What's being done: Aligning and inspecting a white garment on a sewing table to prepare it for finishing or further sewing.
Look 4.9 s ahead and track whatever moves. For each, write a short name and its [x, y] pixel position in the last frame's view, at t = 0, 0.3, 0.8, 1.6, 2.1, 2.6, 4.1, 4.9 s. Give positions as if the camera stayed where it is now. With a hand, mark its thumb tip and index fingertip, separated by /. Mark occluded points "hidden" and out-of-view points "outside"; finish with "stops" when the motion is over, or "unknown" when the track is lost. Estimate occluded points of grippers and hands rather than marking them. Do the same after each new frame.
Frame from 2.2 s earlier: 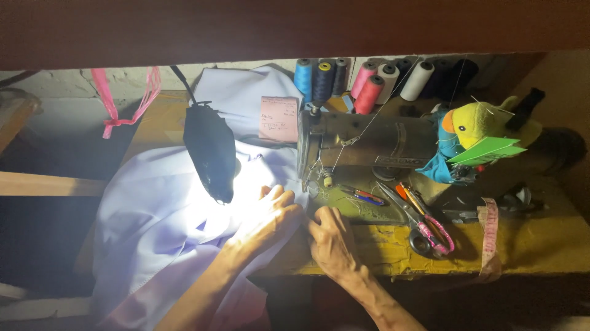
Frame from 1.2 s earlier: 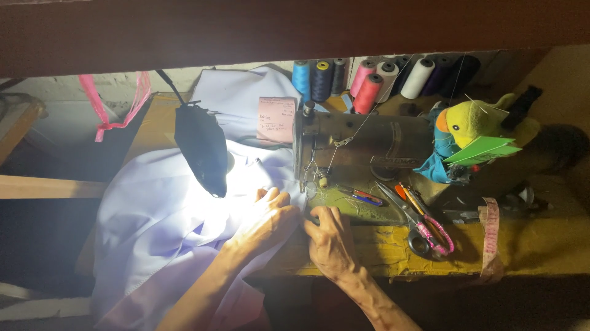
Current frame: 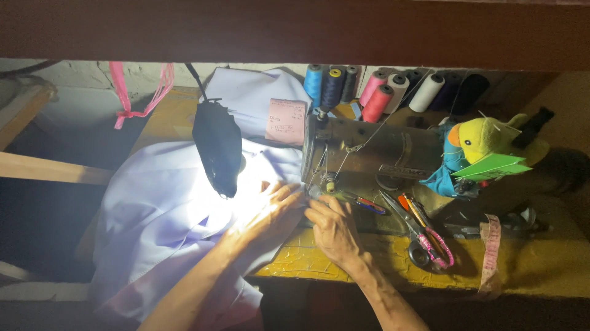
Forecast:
left hand: [290, 206]/[298, 203] [259, 221]/[274, 209] [251, 197]/[264, 193] [271, 209]/[281, 205] [287, 212]/[292, 210] [290, 206]/[284, 209] [297, 223]/[302, 219] [295, 210]/[301, 205]
right hand: [321, 225]/[305, 218] [321, 222]/[302, 214] [320, 223]/[303, 213] [298, 258]/[308, 249] [288, 258]/[307, 240] [289, 260]/[308, 239] [299, 258]/[310, 236] [300, 241]/[308, 220]

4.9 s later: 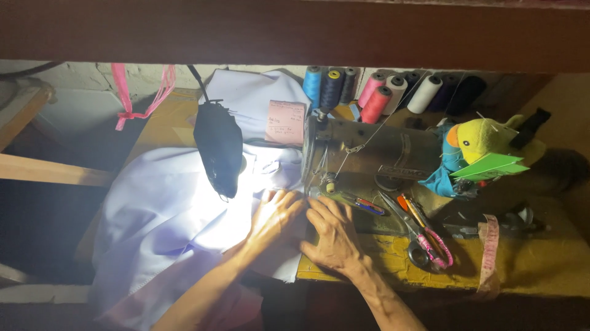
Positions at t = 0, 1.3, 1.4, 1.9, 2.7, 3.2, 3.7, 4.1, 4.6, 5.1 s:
large white garment: [192, 222] [191, 226] [191, 228] [191, 228] [188, 229] [173, 236] [178, 230] [169, 202] [181, 210] [182, 212]
left hand: [294, 210]/[301, 206] [244, 213]/[247, 196] [247, 204]/[248, 199] [252, 205]/[263, 193] [159, 220]/[162, 202] [188, 164]/[157, 201] [194, 165]/[150, 190] [166, 139]/[157, 148] [198, 206]/[200, 181] [284, 220]/[289, 213]
right hand: [300, 242]/[308, 220] [286, 253]/[297, 233] [285, 254]/[296, 233] [287, 253]/[297, 233] [267, 241]/[270, 235] [270, 224]/[275, 219] [273, 206]/[280, 208] [284, 206]/[287, 217] [288, 229]/[287, 236] [315, 231]/[313, 223]

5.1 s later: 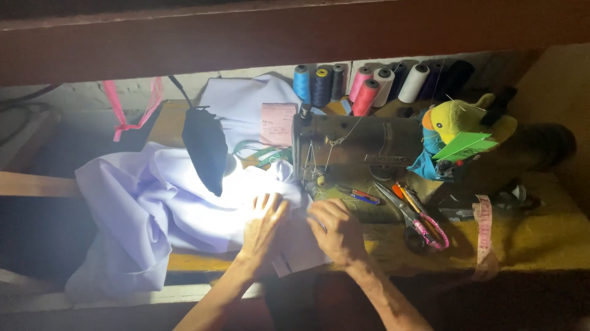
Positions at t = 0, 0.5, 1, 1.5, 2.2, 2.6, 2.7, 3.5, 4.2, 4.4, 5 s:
left hand: [280, 211]/[285, 205] [268, 194]/[272, 186] [293, 224]/[294, 221] [290, 221]/[300, 214] [298, 219]/[301, 218] [301, 218]/[302, 219] [301, 218]/[302, 219] [289, 232]/[301, 224] [287, 220]/[299, 214] [291, 216]/[297, 215] [289, 212]/[291, 210]
right hand: [309, 220]/[306, 212] [278, 247]/[294, 222] [309, 255]/[304, 229] [313, 245]/[307, 220] [316, 229]/[310, 216] [318, 228]/[312, 222] [320, 228]/[312, 222] [318, 213]/[304, 211] [319, 212]/[301, 207] [317, 211]/[303, 206] [308, 217]/[307, 214]

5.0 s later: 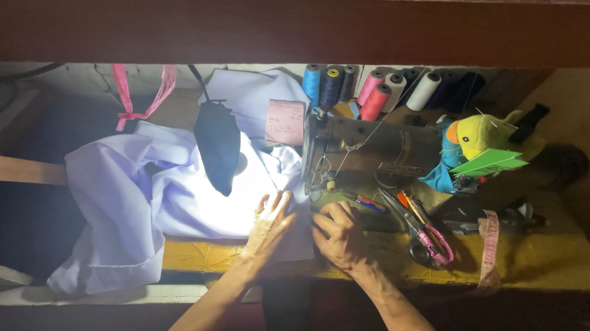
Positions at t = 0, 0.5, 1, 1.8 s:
large white garment: [179, 197] [184, 199] [188, 201] [191, 204]
left hand: [292, 217]/[294, 214] [285, 219]/[294, 212] [283, 218]/[304, 208] [300, 222]/[306, 215]
right hand: [313, 224]/[313, 221] [309, 235]/[310, 222] [319, 239]/[321, 234] [317, 233]/[323, 231]

